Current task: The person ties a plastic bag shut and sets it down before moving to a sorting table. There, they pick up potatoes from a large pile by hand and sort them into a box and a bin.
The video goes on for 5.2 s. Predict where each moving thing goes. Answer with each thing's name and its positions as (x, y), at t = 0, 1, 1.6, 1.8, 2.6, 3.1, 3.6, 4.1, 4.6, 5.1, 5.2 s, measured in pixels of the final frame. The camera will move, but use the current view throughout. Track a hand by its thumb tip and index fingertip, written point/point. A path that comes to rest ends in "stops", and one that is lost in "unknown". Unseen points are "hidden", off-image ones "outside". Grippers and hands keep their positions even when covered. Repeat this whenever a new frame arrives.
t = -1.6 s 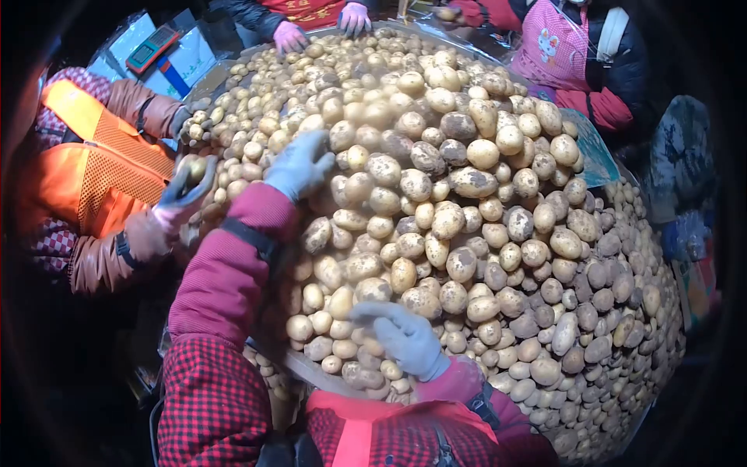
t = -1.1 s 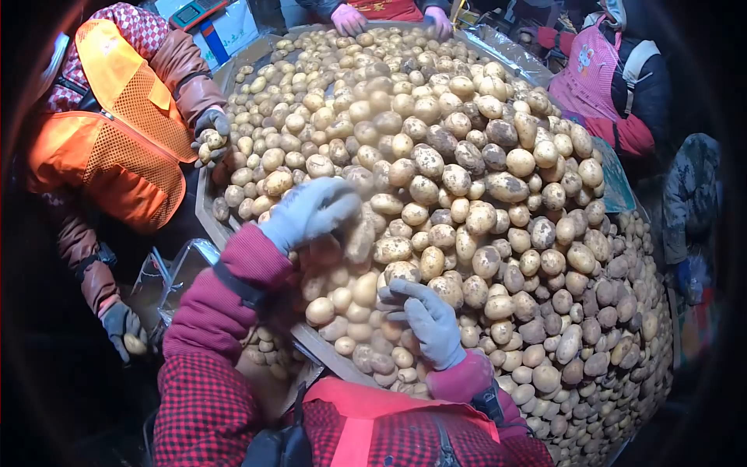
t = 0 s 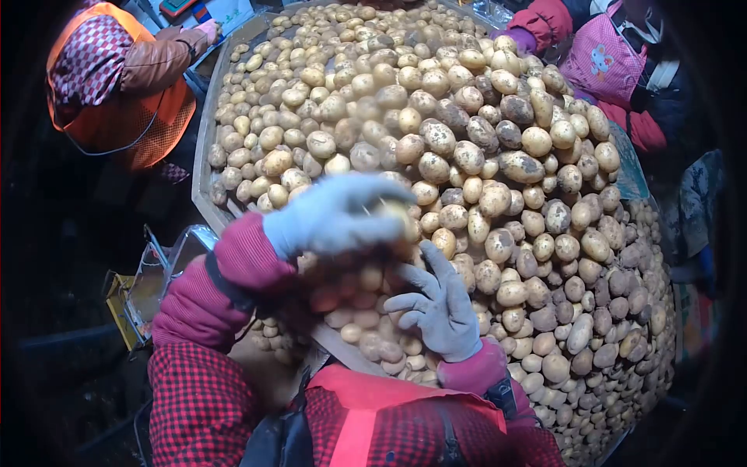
round yellow potato: (392, 222) (424, 306) (420, 318) (416, 319) (414, 320) (476, 348) (482, 332) (477, 333) (483, 337) stops
round yellow potato: hidden hidden hidden (364, 136) (377, 175) (497, 313) (502, 300) stops
small yellow potato: hidden hidden hidden hidden hidden hidden hidden hidden hidden (487, 183) (456, 180)
left hand: (388, 207)/(400, 182) (374, 115)/(376, 94) (362, 150)/(363, 124) (359, 151)/(370, 124) (385, 201)/(389, 153) (553, 193)/(565, 131) (509, 169)/(514, 146) (433, 202)/(445, 163) (520, 197)/(529, 159) (493, 206)/(496, 171) (469, 205)/(467, 169)
right hand: (450, 291)/(421, 254) (431, 285)/(407, 278) (429, 304)/(413, 269) (412, 317)/(412, 268) (430, 299)/(418, 265) (523, 315)/(476, 283) (531, 299)/(481, 274) stops

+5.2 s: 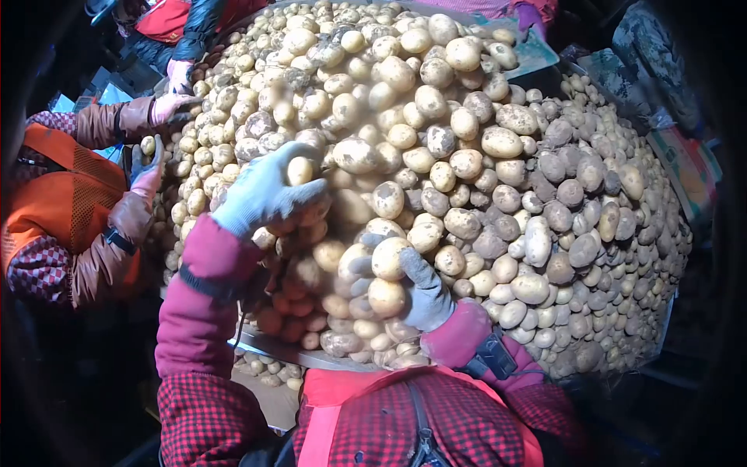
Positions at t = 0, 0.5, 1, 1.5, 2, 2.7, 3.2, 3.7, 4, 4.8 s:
round yellow potato: (388, 297) (383, 298) (382, 305) (413, 304) (437, 299) (429, 307) (425, 306) stops
round yellow potato: (392, 259) (387, 261) (386, 266) (422, 263) (448, 260) (435, 270) (432, 267) (432, 270) (433, 281) (435, 277)
large dirt-speckled oval potato: hidden hidden (293, 250) (381, 271) (403, 272) (389, 292) (388, 286) (390, 292) (386, 307) (394, 301)
left hand: (320, 186)/(311, 154) (367, 173)/(375, 152) (267, 214)/(254, 192) (383, 326)/(383, 270) (246, 204)/(236, 183) (305, 54)/(301, 54) (240, 178)/(244, 150) (258, 71)/(251, 56) (281, 73)/(287, 63) (278, 78)/(281, 69)
right hand: (414, 250)/(365, 243) (405, 250)/(364, 242) (408, 251)/(358, 247) (460, 244)/(393, 236) (472, 245)/(414, 242) (454, 257)/(412, 260) (464, 246)/(399, 250) (453, 251)/(405, 256) (452, 253)/(409, 260) (454, 260)/(408, 268)

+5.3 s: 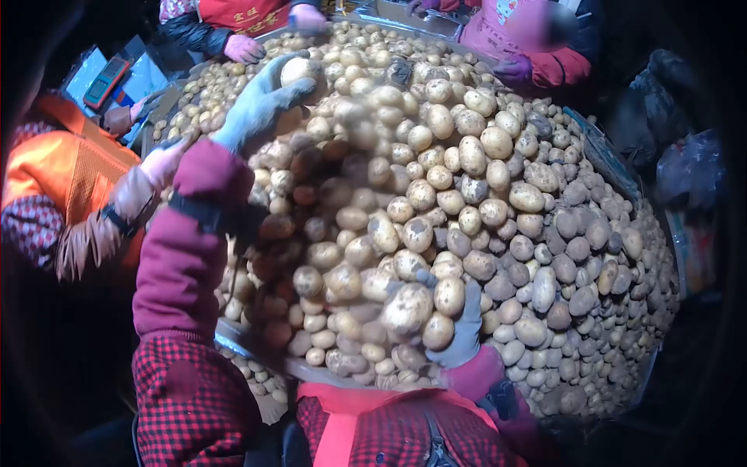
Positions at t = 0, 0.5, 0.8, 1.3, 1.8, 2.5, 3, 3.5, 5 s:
round yellow potato: (438, 332) (332, 381) (281, 403) (232, 447) (218, 443) hidden hidden hidden hidden
round yellow potato: (449, 295) (329, 347) (261, 374) (212, 431) hidden hidden hidden hidden hidden
large dirt-speckled oval potato: (406, 311) (296, 361) (254, 392) (223, 448) hidden hidden hidden hidden hidden
pale dirt-patched potato: (299, 75) (250, 329) (217, 388) (210, 437) hidden hidden hidden hidden hidden
smooth pale potato: hidden (259, 363) (230, 411) (226, 453) hidden hidden hidden hidden hidden
left hand: (308, 86)/(307, 62) (238, 343)/(240, 312) (221, 399)/(212, 371) (215, 444)/(202, 429) (217, 464)/(213, 457) (207, 424)/(193, 414) (250, 340)/(219, 312) (317, 168)/(311, 143) outside
right hand: (473, 284)/(420, 276) (358, 328)/(297, 327) (263, 365)/(246, 361) (205, 431)/(214, 428) (192, 427)/(202, 436) (235, 409)/(234, 400) (324, 386)/(305, 370) (381, 326)/(354, 316) (372, 325)/(344, 314)

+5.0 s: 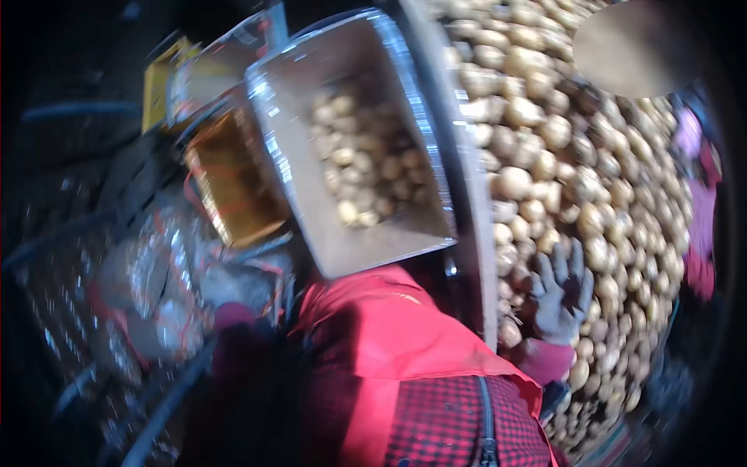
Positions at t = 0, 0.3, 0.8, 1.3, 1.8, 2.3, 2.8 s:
left hand: (213, 267)/(200, 263) (199, 211)/(183, 204) (523, 185)/(551, 149) (605, 204)/(633, 197) (614, 255)/(635, 252) (587, 246)/(612, 252) (629, 167)/(622, 156)
right hand: (589, 277)/(575, 244) (592, 282)/(577, 248) (596, 284)/(578, 249) (582, 295)/(582, 259) (610, 328)/(612, 294) (649, 322)/(651, 300) (641, 281)/(646, 265)

